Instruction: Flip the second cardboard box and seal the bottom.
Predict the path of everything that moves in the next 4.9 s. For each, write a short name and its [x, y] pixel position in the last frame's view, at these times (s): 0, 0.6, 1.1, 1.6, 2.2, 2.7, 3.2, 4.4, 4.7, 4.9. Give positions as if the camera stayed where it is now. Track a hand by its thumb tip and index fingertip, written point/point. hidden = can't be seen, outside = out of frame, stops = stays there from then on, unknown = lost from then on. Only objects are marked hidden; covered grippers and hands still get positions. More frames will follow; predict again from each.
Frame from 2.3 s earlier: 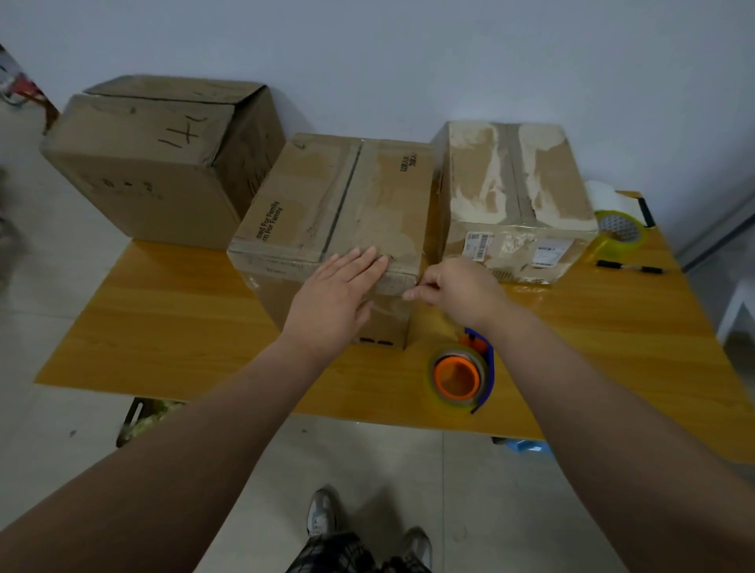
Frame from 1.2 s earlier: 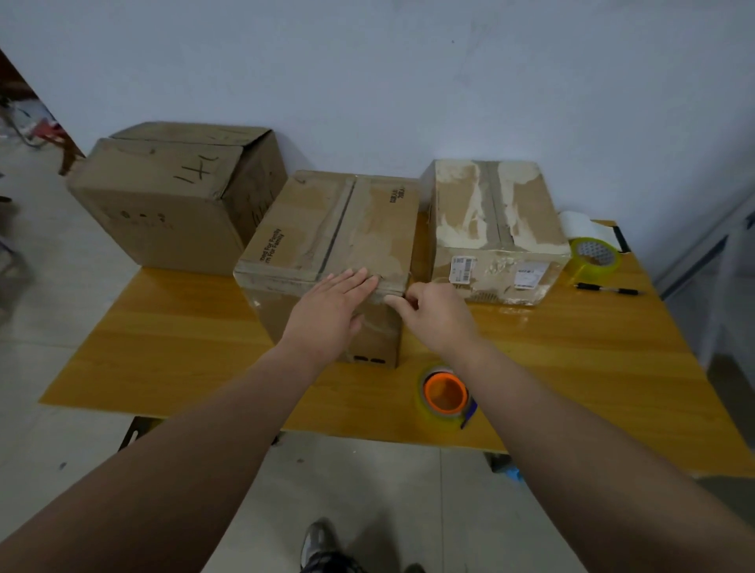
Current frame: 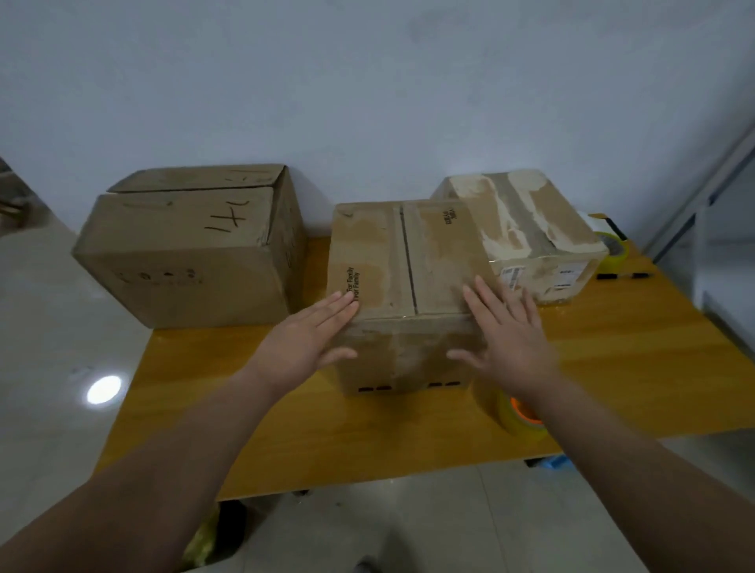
brown cardboard box with printed text: [407, 289] [410, 286] [405, 281] [410, 282] [409, 282] [410, 285] [410, 287] [388, 335] [377, 330] [385, 318]
left hand: [357, 343]/[354, 305] [362, 340]/[360, 296] [426, 306]/[428, 268] [442, 317]/[425, 273] [502, 305]/[499, 264] [419, 316]/[419, 278] [347, 324]/[359, 292] [325, 384]/[308, 322] [289, 386]/[316, 338] [374, 395]/[363, 362]
right hand: [447, 342]/[464, 284] [363, 327]/[389, 292] [432, 292]/[439, 273] [475, 298]/[467, 272] [498, 283]/[498, 265] [497, 287]/[496, 266] [509, 287]/[492, 298] [471, 287]/[469, 301] [435, 291]/[450, 270] [405, 334]/[472, 297]

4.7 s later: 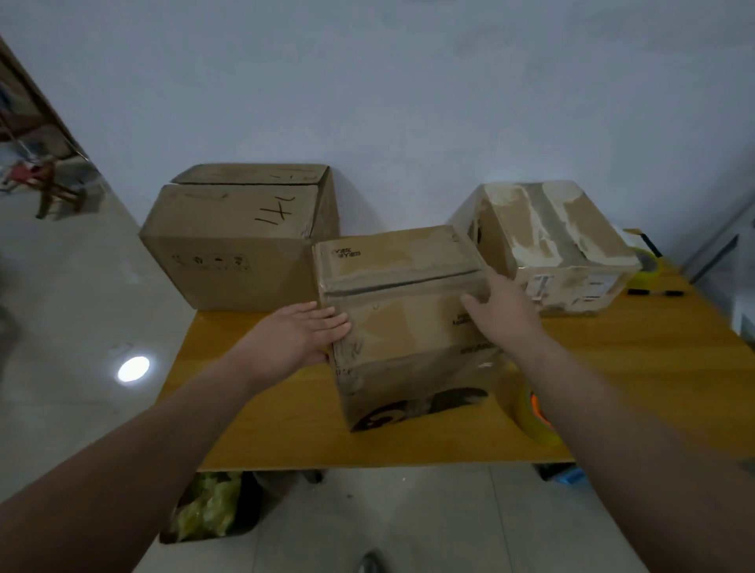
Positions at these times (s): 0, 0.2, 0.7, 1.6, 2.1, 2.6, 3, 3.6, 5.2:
brown cardboard box with printed text: [407, 324] [417, 312] [425, 303] [449, 280] [449, 288] stops
orange and blue tape dispenser: [539, 409] [539, 409] [539, 409] [555, 379] [565, 356] [504, 361] [485, 305] [472, 296] [476, 301]
left hand: [325, 366]/[353, 325] [405, 379]/[395, 350] [460, 355]/[477, 328] [509, 354]/[498, 308] [548, 310]/[546, 340] [428, 321]/[428, 339] [353, 306]/[330, 333] [354, 310]/[337, 328] [380, 297]/[393, 296]
right hand: [466, 289]/[482, 271] [436, 327]/[502, 298] [485, 299]/[507, 274] [560, 384]/[567, 350] [552, 365]/[569, 312] [492, 377]/[489, 303] [472, 316]/[442, 264] [454, 304]/[421, 270] [457, 303]/[425, 271]

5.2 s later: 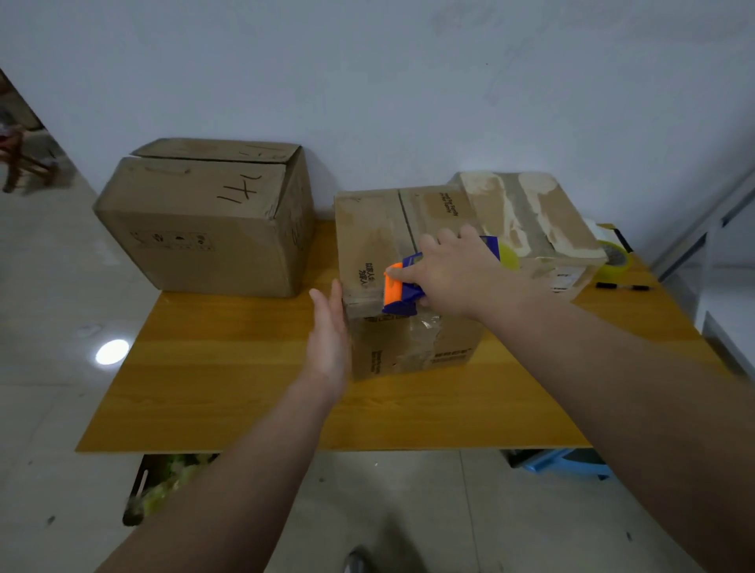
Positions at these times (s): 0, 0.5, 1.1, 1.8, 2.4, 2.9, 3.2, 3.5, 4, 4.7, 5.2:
brown cardboard box with printed text: [409, 278] [408, 275] [404, 275] [403, 273] [423, 272] [442, 272] [437, 272] [421, 268] [425, 273] [409, 273] [418, 278]
orange and blue tape dispenser: [429, 286] [429, 285] [426, 282] [425, 283] [433, 278] [494, 280] [493, 283] [466, 287] [525, 285] [495, 306] [580, 311]
left hand: [333, 280]/[353, 280] [356, 334]/[358, 339] [348, 321]/[356, 266] [360, 311]/[370, 289] [373, 318]/[368, 273] [393, 315]/[373, 271] [438, 313]/[433, 269] [409, 313]/[403, 267] [405, 313]/[404, 270] [417, 316]/[432, 273] [434, 311]/[439, 273]
right hand: [412, 288]/[382, 254] [412, 288]/[380, 254] [409, 287]/[379, 253] [405, 291]/[375, 254] [419, 302]/[383, 251] [481, 288]/[446, 256] [479, 291]/[445, 254] [448, 304]/[425, 257] [508, 298]/[475, 258] [477, 309]/[442, 266] [564, 325]/[534, 267]

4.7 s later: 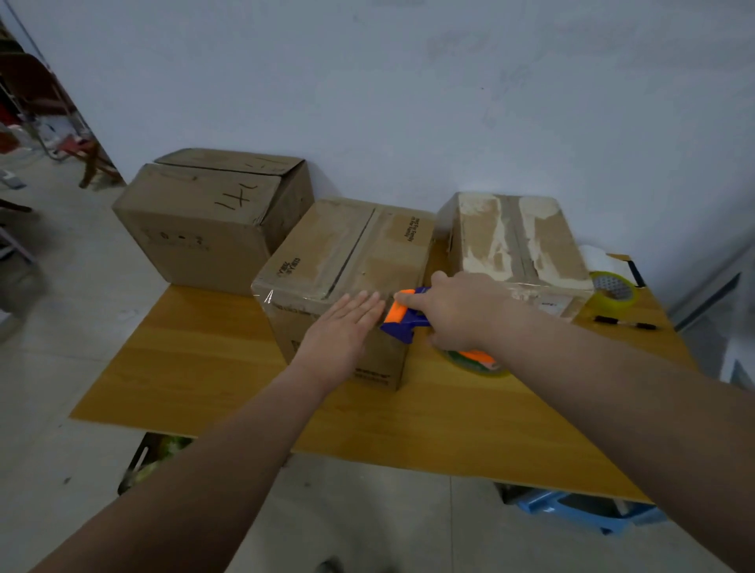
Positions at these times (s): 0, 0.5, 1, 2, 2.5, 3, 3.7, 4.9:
brown cardboard box with printed text: [346, 286] [350, 289] [354, 292] [355, 284] [357, 284] [360, 288] [355, 285] [361, 277]
orange and blue tape dispenser: [434, 326] [508, 339] [514, 354] [452, 378] [445, 378] [452, 389] [430, 369] [479, 411]
left hand: [364, 329]/[382, 289] [380, 326]/[390, 289] [396, 333]/[402, 291] [400, 336]/[398, 300] [401, 337]/[400, 297] [410, 333]/[408, 288] [403, 329]/[405, 287] [415, 329]/[397, 297]
right hand: [415, 327]/[388, 282] [493, 352]/[468, 291] [507, 372]/[484, 312] [445, 364]/[435, 347] [440, 359]/[445, 352] [441, 375]/[434, 360] [438, 361]/[434, 341] [454, 337]/[451, 336]

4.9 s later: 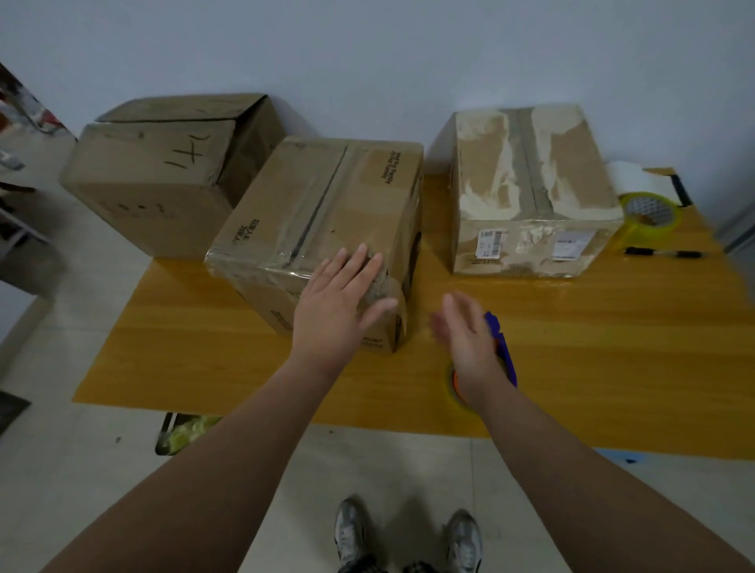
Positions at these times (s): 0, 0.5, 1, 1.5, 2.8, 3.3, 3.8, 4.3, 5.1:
brown cardboard box with printed text: [323, 236] [319, 238] [316, 236] [321, 236] [323, 238] [336, 241] [328, 241] [348, 235] [339, 238]
left hand: [392, 294]/[373, 256] [348, 310]/[347, 252] [338, 303]/[344, 250] [336, 305]/[343, 254] [334, 294]/[344, 244] [263, 277]/[270, 235] [220, 247]/[246, 221] [247, 278]/[259, 228] [332, 274]/[336, 217]
right hand: [445, 296]/[444, 294] [393, 300]/[407, 296] [392, 305]/[406, 302] [319, 344]/[392, 290] [347, 292]/[398, 216] [361, 273]/[376, 250] [251, 252]/[279, 215] [255, 276]/[285, 238] [344, 274]/[375, 250]

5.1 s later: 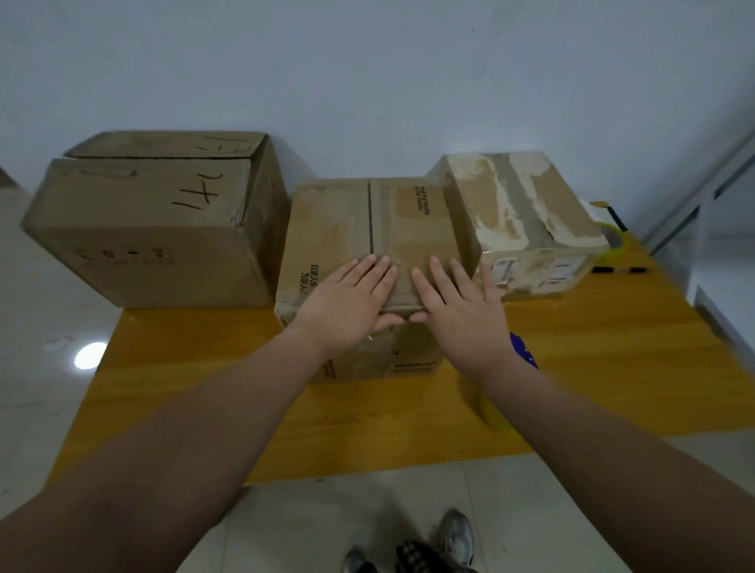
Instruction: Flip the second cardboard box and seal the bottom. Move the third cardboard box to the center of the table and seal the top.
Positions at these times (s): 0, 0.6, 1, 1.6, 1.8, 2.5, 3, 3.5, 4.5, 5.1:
brown cardboard box with printed text: [370, 274] [370, 275] [368, 271] [373, 276] [384, 271] [410, 193] [399, 186] stops
large cardboard box with handwritten marks: [159, 220] [159, 220] [159, 220] [159, 220] [159, 220] [159, 220] [169, 217] [181, 235] [345, 346] [348, 338]
left hand: [404, 312]/[397, 256] [410, 312]/[396, 254] [453, 303]/[444, 251] [303, 316]/[307, 276] [313, 315]/[314, 288] [353, 194]/[357, 196] [177, 189]/[171, 177] [75, 215]/[40, 204] [265, 382]/[237, 331] [486, 402]/[461, 317]
right hand: [412, 311]/[426, 284] [438, 317]/[445, 270] [455, 284]/[446, 259] [460, 284]/[455, 260] [408, 304]/[417, 267] [452, 204]/[431, 175] [234, 196]/[239, 173] [206, 209]/[227, 192] [419, 355]/[440, 325] [522, 385]/[533, 372]

